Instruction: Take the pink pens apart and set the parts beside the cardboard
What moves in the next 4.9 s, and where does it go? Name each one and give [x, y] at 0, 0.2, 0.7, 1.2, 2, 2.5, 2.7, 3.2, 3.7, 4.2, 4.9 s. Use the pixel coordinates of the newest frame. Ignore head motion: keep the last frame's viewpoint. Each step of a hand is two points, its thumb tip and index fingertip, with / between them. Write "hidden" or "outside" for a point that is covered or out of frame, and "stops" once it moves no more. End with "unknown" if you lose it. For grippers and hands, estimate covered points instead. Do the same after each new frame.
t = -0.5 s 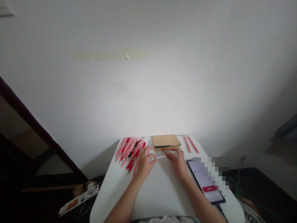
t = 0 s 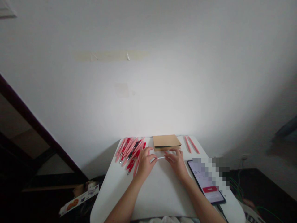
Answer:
left hand: [157, 159]/[157, 159] [157, 158]/[157, 158] [150, 158]/[150, 155] [149, 157]/[150, 156] [151, 157]/[151, 157] [153, 157]/[154, 158] stops

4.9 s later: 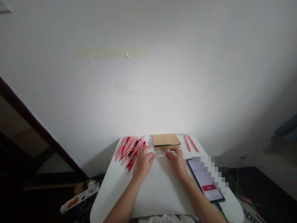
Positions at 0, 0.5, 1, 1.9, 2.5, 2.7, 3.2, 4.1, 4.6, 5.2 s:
left hand: [154, 157]/[155, 157] [155, 157]/[156, 157] [155, 156]/[154, 151] [155, 157]/[156, 157] [155, 157]/[155, 156] [155, 156]/[155, 154] [146, 154]/[145, 152] [151, 155]/[150, 154] [152, 155]/[151, 154] [156, 157]/[155, 157]

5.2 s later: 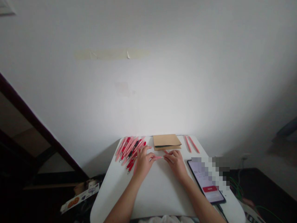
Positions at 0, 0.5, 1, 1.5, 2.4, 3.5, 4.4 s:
white pen refill: [163, 157] [164, 156] [163, 156] [163, 155] [163, 154] [160, 151] [160, 155]
left hand: [156, 158]/[155, 157] [157, 157]/[156, 157] [156, 156]/[155, 157] [157, 157]/[156, 158] [155, 155]/[154, 156] [152, 153]/[151, 154] [154, 155]/[153, 156]
right hand: [165, 158]/[163, 156] [166, 157]/[163, 153] [166, 156]/[164, 155] [166, 156]/[164, 157] [170, 156]/[167, 149] [174, 153]/[171, 151] [170, 155]/[168, 153]

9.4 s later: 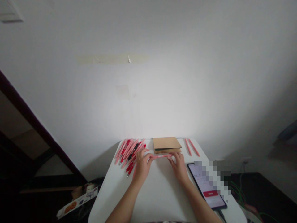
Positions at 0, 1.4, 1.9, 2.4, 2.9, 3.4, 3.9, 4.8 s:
right hand: [169, 156]/[168, 155] [169, 157]/[168, 155] [169, 156]/[169, 159] [169, 157]/[168, 156] [169, 156]/[169, 156] [171, 156]/[170, 156] [170, 156]/[170, 157] [175, 153]/[174, 156]

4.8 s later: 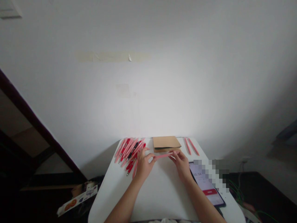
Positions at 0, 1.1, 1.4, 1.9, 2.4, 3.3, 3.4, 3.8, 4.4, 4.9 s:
pink pen barrel: [162, 156] [170, 164] [170, 163] [170, 163] [170, 163] [171, 164] [171, 165] [175, 164] [175, 161] [176, 159]
brown cardboard notebook: [167, 144] [167, 144] [167, 144] [167, 144] [167, 144] [167, 144] [167, 144] [167, 144] [162, 153] [159, 157]
left hand: [155, 157]/[155, 157] [154, 154]/[152, 149] [154, 154]/[152, 150] [153, 155]/[152, 151] [154, 158]/[156, 155] [154, 158]/[156, 152] [155, 157]/[156, 149] [161, 154]/[162, 147] [163, 167]/[164, 161] [164, 171]/[165, 164]
right hand: [175, 152]/[174, 155] [181, 151]/[178, 158] [181, 153]/[181, 158] [180, 154]/[181, 158] [181, 154]/[181, 158] [177, 152]/[178, 154] [175, 152]/[176, 152] [180, 152]/[179, 150] [183, 151]/[179, 150] [185, 151]/[177, 152]

